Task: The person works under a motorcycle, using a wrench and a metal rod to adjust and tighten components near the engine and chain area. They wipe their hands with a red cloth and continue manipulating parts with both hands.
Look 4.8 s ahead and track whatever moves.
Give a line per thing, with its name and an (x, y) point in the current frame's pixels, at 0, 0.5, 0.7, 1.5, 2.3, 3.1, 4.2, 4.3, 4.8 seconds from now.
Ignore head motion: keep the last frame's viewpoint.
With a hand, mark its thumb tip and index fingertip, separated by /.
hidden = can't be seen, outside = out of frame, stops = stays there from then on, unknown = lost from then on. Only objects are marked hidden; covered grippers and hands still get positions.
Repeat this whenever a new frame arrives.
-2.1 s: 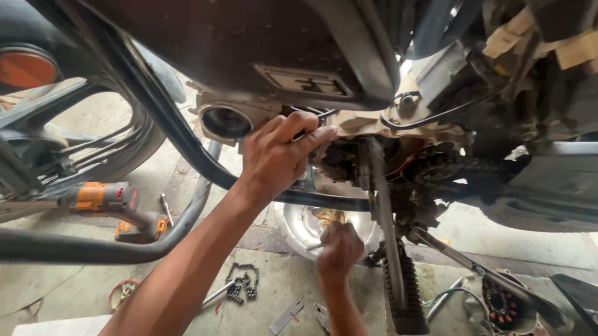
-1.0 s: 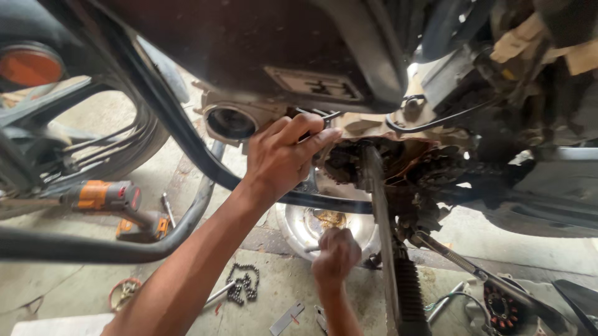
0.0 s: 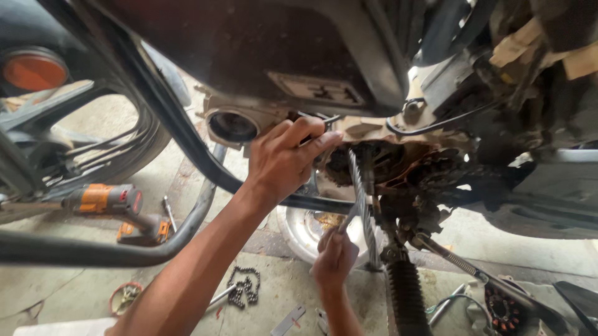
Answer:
metal T-handle wrench: (360, 205) (357, 207) (359, 213) (349, 208) (367, 225) (346, 207) (343, 210) (358, 226) (318, 308)
left hand: (325, 144)/(341, 137) (329, 143)/(342, 135) (328, 144)/(343, 135) (321, 142)/(338, 134) (329, 146)/(342, 135) (327, 145)/(341, 134) (326, 144)/(342, 133) (327, 145)/(342, 133) (345, 145)/(342, 132)
right hand: (340, 235)/(330, 251) (335, 237)/(323, 247) (336, 237)/(324, 249) (332, 240)/(320, 251) (338, 238)/(325, 245) (332, 232)/(322, 247) (330, 239)/(321, 246) (335, 235)/(323, 249) (355, 298)/(352, 307)

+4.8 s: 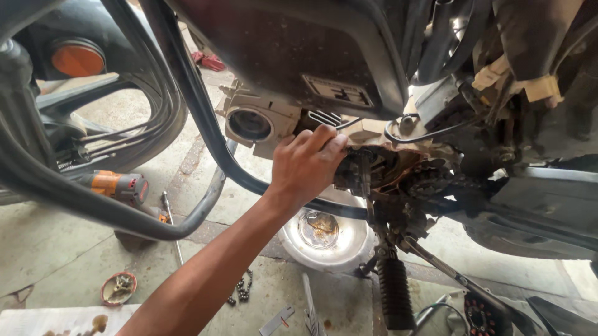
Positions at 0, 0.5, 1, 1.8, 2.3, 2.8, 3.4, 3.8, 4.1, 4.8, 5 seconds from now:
metal T-handle wrench: (309, 303) (356, 335) stops
flat metal scraper blade: (277, 321) (277, 321) (275, 314) (273, 312) (441, 279) (445, 179) (431, 173) (407, 167) (372, 171) (407, 163) (405, 163)
left hand: (345, 152)/(343, 139) (345, 145)/(345, 144) (325, 226)/(327, 225) outside/(359, 328) (388, 276)/(377, 285) (349, 175)/(393, 151) (355, 151)/(359, 143) (351, 155)/(353, 154) (353, 146)/(368, 132) (335, 148)/(358, 132) (322, 156)/(358, 132)
right hand: (342, 302)/(339, 312) outside (283, 328)/(282, 313) (264, 315)/(265, 299) (435, 285)/(438, 272) (451, 191)/(455, 183) (442, 188)/(444, 180) (422, 181)/(426, 172) (383, 177)/(385, 168) (420, 175)/(424, 169) (407, 169)/(410, 163)

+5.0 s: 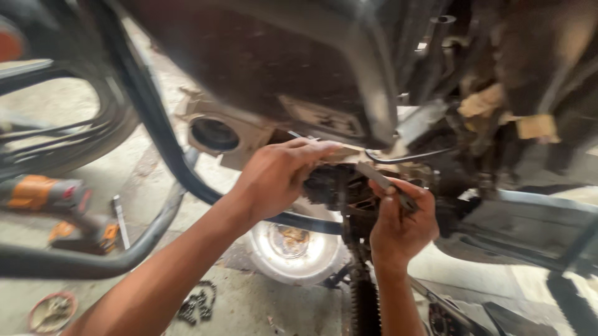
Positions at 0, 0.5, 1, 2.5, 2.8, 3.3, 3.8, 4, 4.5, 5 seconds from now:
flat metal scraper blade: (384, 184) (404, 183) (393, 193) (388, 189) (380, 185) (356, 183) (375, 142) (363, 171) (403, 183) (399, 177)
left hand: (296, 169)/(336, 145) (291, 173)/(340, 137) (295, 170)/(340, 135) (300, 170)/(337, 139) (297, 165)/(328, 130) (318, 171)/(333, 138) (354, 171)/(342, 169) (349, 192)/(339, 194) (317, 169)/(345, 153) (321, 161)/(338, 148)
right hand: (383, 185)/(386, 179) (409, 196)/(414, 190) (405, 201)/(414, 196) (395, 196)/(399, 189) (382, 184)/(388, 177) (359, 189)/(372, 187) (373, 139)/(389, 125) (370, 168)/(371, 159) (405, 182)/(420, 174) (399, 175)/(409, 165)

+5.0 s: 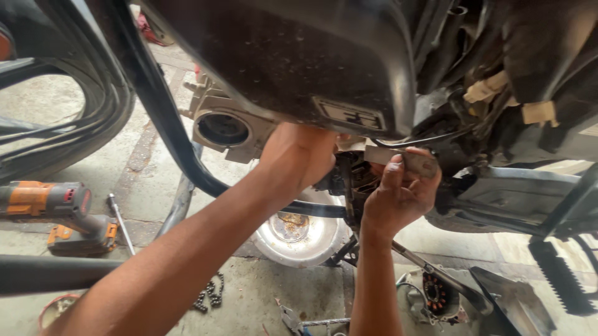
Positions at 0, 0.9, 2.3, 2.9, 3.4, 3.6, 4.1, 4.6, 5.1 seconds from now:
flat metal scraper blade: (399, 160) (386, 173) (374, 175) (403, 184) (395, 180) (406, 184) (385, 174) (384, 176) (398, 180)
left hand: (323, 148)/(338, 134) (328, 151)/(331, 148) (332, 143)/(335, 142) (331, 140)/(336, 143) (330, 141)/(334, 141) (331, 139)/(337, 141) (332, 141)/(334, 144) (333, 139)/(340, 140) (331, 141)/(336, 145)
right hand: (398, 158)/(408, 148) (386, 175)/(397, 171) (379, 175)/(393, 178) (403, 183)/(416, 185) (389, 180)/(412, 181) (398, 179)/(415, 184) (388, 171)/(406, 174) (387, 173)/(404, 172) (390, 174)/(412, 175)

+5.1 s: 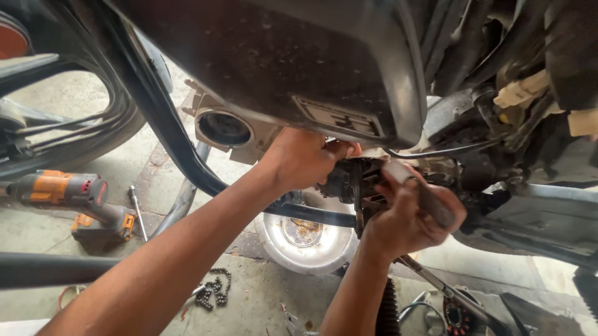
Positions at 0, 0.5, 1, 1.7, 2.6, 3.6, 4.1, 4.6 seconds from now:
flat metal scraper blade: (417, 191) (402, 189) (373, 163) (387, 164) (377, 164) (367, 160) stops
left hand: (344, 145)/(350, 150) (354, 154)/(358, 148) (355, 163)/(363, 157) (228, 172)/(229, 171) (261, 120)/(161, 53) (257, 126)/(169, 56) (256, 122)/(159, 48) (256, 119)/(172, 50)
right hand: (408, 184)/(433, 187) (404, 184)/(413, 186) (383, 181)/(382, 181) (390, 173)/(391, 164) (375, 167)/(384, 173) (369, 163)/(375, 177) stops

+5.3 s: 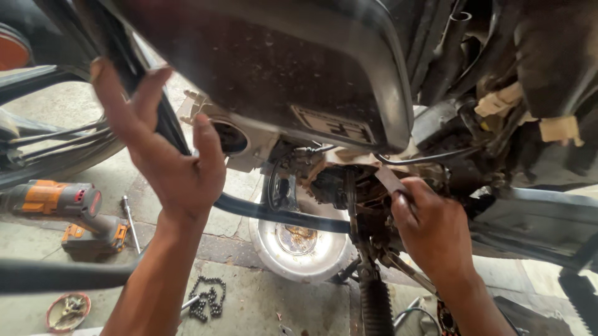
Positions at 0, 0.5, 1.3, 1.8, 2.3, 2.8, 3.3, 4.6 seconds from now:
flat metal scraper blade: (392, 183) (390, 183) (391, 182) (377, 183) (386, 178) (383, 176) (388, 177) (374, 187)
left hand: (198, 108)/(136, 81) (162, 109)/(154, 108) (165, 112)/(158, 112) (170, 95)/(161, 104) (167, 101)/(159, 105) (165, 99)/(158, 104) (168, 103)/(158, 103) (174, 101)/(165, 106)
right hand: (399, 195)/(399, 187) (393, 187)/(397, 188) (396, 185)/(399, 192) (375, 182)/(382, 185) (387, 180)/(393, 180) (383, 177)/(385, 174) (386, 175)/(387, 180) (367, 180)/(377, 193)

